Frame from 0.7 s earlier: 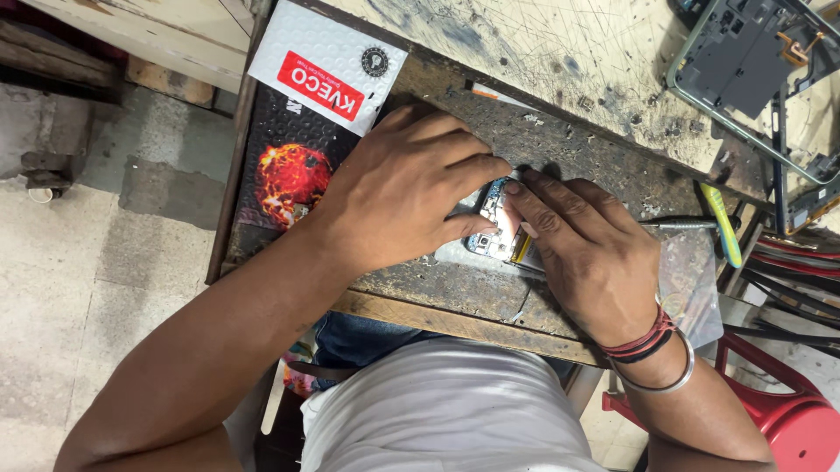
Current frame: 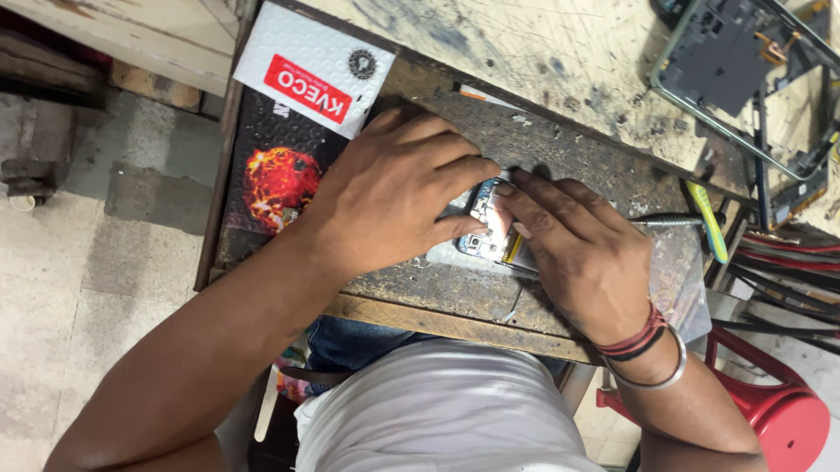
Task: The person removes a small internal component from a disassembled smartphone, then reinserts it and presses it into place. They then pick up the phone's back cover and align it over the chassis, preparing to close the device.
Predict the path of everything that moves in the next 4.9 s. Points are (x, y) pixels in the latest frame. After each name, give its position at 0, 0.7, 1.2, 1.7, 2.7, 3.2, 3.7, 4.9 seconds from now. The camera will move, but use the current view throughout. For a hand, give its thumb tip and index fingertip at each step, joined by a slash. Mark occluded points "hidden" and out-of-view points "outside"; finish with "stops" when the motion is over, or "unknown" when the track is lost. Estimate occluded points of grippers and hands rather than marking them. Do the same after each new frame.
phone back frame with pale green rim and black inner plate: (748, 85) (748, 85) (748, 85) (802, 77) (807, 194) (612, 240) (584, 242) (555, 249)
left hand: (478, 234)/(490, 169) (471, 232)/(487, 170) (502, 239)/(513, 220) (538, 248)/(548, 238) (509, 352)/(525, 328) (595, 328)/(594, 228) (582, 268)/(580, 233) (503, 349)/(525, 298)
right hand: (525, 220)/(505, 186) (525, 226)/(504, 192) (823, 185)/outside outside outside (791, 313)/(799, 292) (592, 401)/(636, 329) (570, 336)/(574, 299)

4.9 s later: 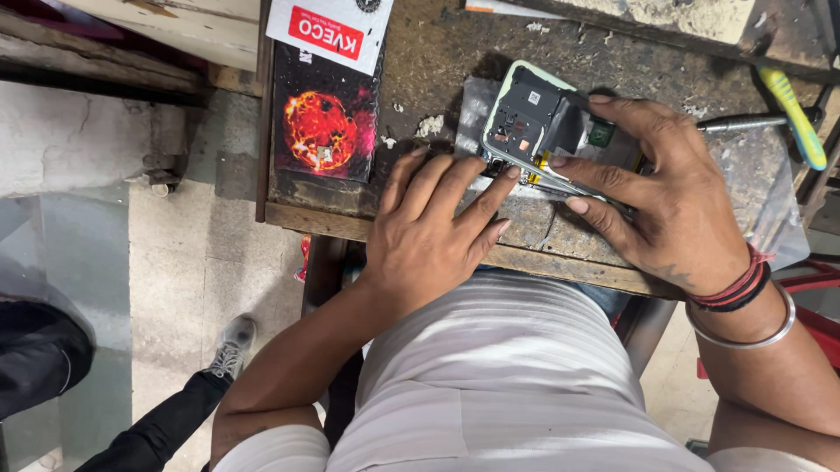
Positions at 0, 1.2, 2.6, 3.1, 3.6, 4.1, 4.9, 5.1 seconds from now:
phone back frame with pale green rim and black inner plate: (567, 139) (566, 138) (618, 109) (603, 99) stops
left hand: (505, 228)/(517, 172) (521, 235)/(526, 170) (546, 234)/(554, 168) (532, 217)/(530, 159) (531, 214)/(533, 156) (535, 211)/(539, 151) (524, 202)/(536, 149) (519, 199)/(533, 149)
right hand: (569, 209)/(564, 166) (576, 208)/(569, 170) (613, 184)/(677, 117) (552, 202)/(555, 159) (546, 197)/(548, 161) stops

